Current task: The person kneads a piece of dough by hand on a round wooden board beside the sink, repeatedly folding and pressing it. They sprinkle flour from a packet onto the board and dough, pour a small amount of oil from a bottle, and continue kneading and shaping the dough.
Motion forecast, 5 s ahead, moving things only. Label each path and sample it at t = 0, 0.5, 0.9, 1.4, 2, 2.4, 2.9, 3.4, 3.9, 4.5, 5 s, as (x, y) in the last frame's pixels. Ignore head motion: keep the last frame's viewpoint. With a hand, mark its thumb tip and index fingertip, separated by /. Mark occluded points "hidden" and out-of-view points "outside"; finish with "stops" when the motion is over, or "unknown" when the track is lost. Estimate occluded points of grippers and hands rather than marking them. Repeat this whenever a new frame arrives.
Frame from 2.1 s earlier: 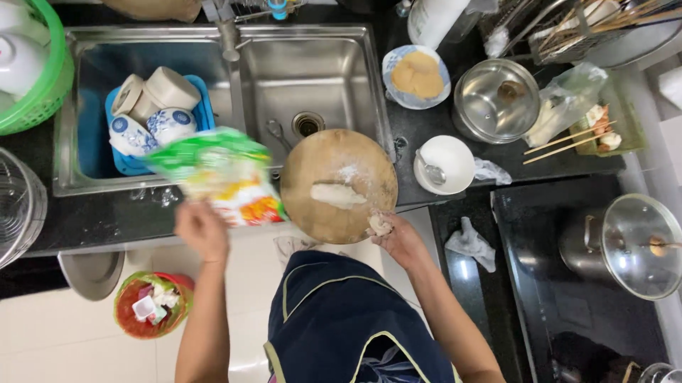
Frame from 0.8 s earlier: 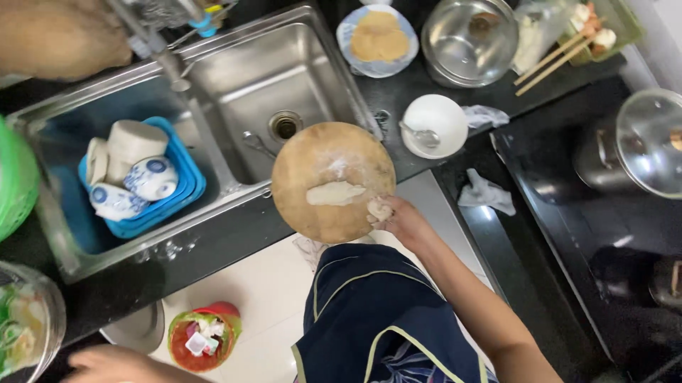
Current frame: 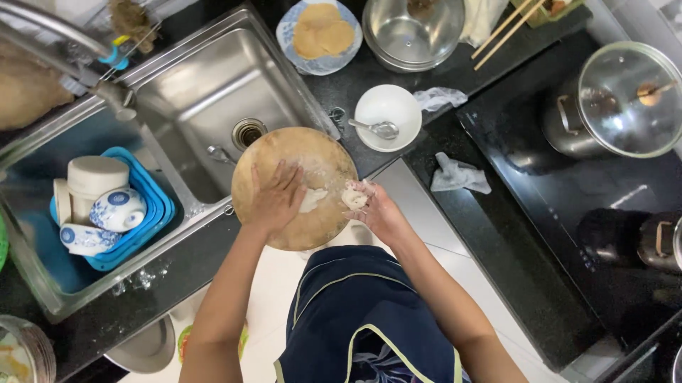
small lump of dough: (354, 198) (357, 202) (342, 187) (313, 186) (310, 192) (296, 201) (274, 211) (293, 209) (310, 197) (290, 221) (258, 234)
left hand: (303, 190)/(298, 167) (305, 186)/(300, 162) (277, 177)/(298, 169) (286, 184)/(310, 182) (287, 206)/(272, 175) (269, 200)/(285, 184) (266, 213)/(266, 199) (271, 217)/(261, 193) (299, 227)/(276, 199) (277, 225)/(288, 211) (244, 241)/(255, 228)
right hand: (376, 181)/(350, 185) (372, 184)/(352, 189) (364, 169)/(343, 169) (339, 177)/(331, 150) (317, 197)/(315, 174) (310, 214)/(292, 195) (322, 178)/(314, 163) (312, 187)/(295, 190) (310, 211)/(308, 183) (316, 219)/(303, 175) (322, 184)/(299, 172)

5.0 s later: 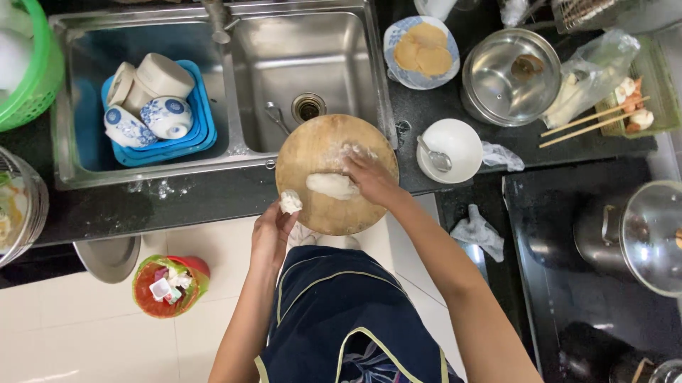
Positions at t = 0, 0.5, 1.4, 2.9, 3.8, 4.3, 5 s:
small lump of dough: (290, 202) (328, 181) (327, 180) (343, 188) (326, 188) (350, 181) (338, 188)
left hand: (276, 203)/(288, 196) (312, 187)/(312, 166) (309, 183)/(314, 159) (324, 195)/(308, 171) (317, 193)/(326, 177) (324, 199)/(325, 173) (322, 197)/(331, 186)
right hand: (361, 181)/(344, 162) (347, 184)/(331, 176) (337, 213)/(342, 175) (354, 199)/(349, 175) (342, 170)/(329, 178) (360, 182)/(352, 166) (346, 199)/(358, 165)

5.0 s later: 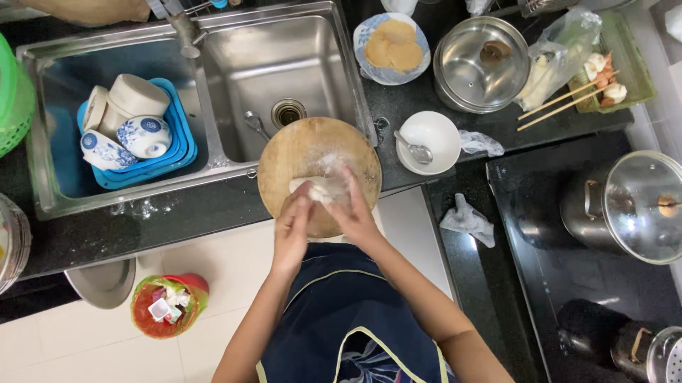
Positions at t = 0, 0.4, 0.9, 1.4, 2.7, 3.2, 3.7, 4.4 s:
small lump of dough: (320, 193) (323, 196) (299, 195) (311, 189) hidden hidden hidden hidden
left hand: (305, 203)/(313, 190) (300, 199)/(296, 184) (273, 194)/(300, 181) (303, 206)/(288, 175) (290, 218)/(286, 205) (292, 216)/(287, 199) (286, 215)/(278, 195) (286, 213)/(270, 189)
right hand: (329, 203)/(337, 167) (345, 188)/(322, 174) (346, 179)/(320, 162) (324, 186)/(317, 169) (324, 213)/(327, 186) (314, 214)/(313, 188) (301, 201)/(295, 189) (328, 213)/(326, 199)

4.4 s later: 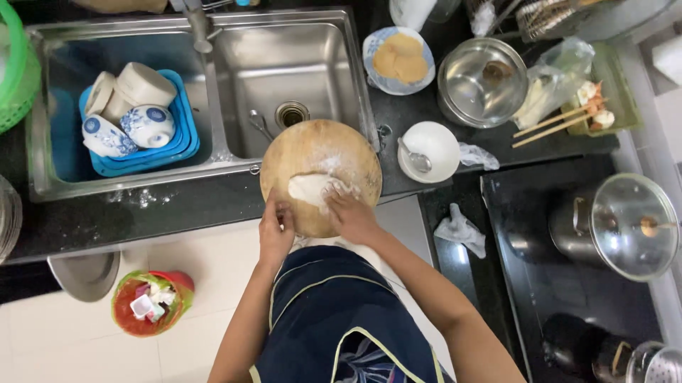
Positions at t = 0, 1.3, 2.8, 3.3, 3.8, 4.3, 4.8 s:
oblong piece of dough: (317, 189) (321, 181) (302, 195) stops
oil bottle with blue cap and yellow label: hidden hidden hidden hidden outside (515, 67) (404, 194)
left hand: (287, 212)/(273, 188) (279, 197)/(262, 180) unknown
right hand: (329, 214)/(327, 200) (339, 202)/(339, 179) unknown

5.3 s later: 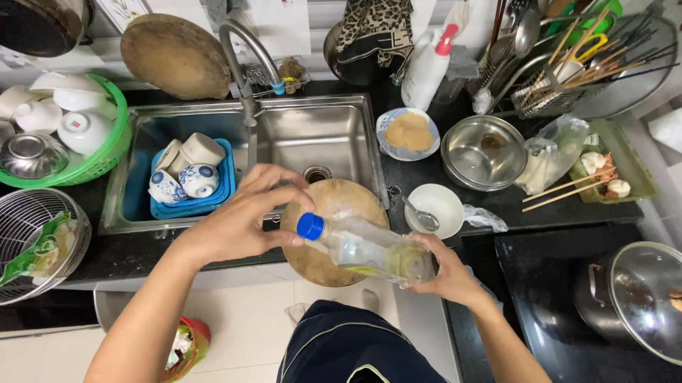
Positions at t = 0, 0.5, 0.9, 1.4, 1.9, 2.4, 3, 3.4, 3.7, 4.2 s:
oil bottle with blue cap and yellow label: (368, 250) (350, 291) (359, 269) (396, 267) (384, 275) (388, 269) (410, 263) (407, 257) stops
left hand: (300, 249)/(311, 213) (280, 301)/(293, 258) (300, 255)/(284, 229) (279, 250)/(272, 243) (287, 261)/(285, 254) (283, 264)/(281, 257) (281, 268)/(280, 261) stops
right hand: (408, 286)/(411, 234) (410, 313)/(381, 272) (409, 303)/(379, 269) (431, 294)/(411, 273) (415, 303)/(402, 283) (418, 294)/(407, 280) (445, 282)/(432, 277) (442, 276)/(427, 273) (444, 273)/(432, 274) (449, 271)/(435, 273)

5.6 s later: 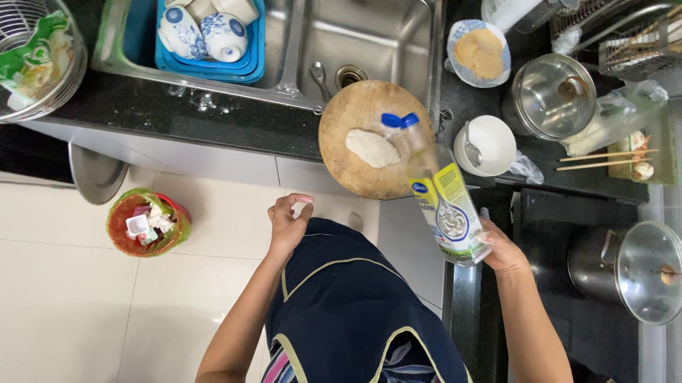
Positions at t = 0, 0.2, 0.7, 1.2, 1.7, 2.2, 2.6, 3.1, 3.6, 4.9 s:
oil bottle with blue cap and yellow label: (443, 197) (452, 187) (446, 190) (405, 227) (414, 219) (420, 213) (420, 215) (422, 215) (420, 216) (430, 194)
left hand: (311, 208)/(313, 202) (313, 203)/(314, 196) (345, 172)/(349, 164) (319, 186)/(320, 177) (318, 191)/(320, 184) (319, 194)/(322, 188) (320, 195)/(322, 188) (321, 195)/(324, 189) (321, 195)/(323, 189) (352, 171)/(347, 162)
right hand: (478, 235)/(453, 220) (481, 239)/(459, 211) (447, 246)/(453, 208) (434, 266)/(427, 242) (442, 253)/(431, 236) (451, 245)/(442, 233) (453, 245)/(440, 234) (456, 246)/(444, 236) (455, 245)/(440, 235) (441, 248)/(436, 214)

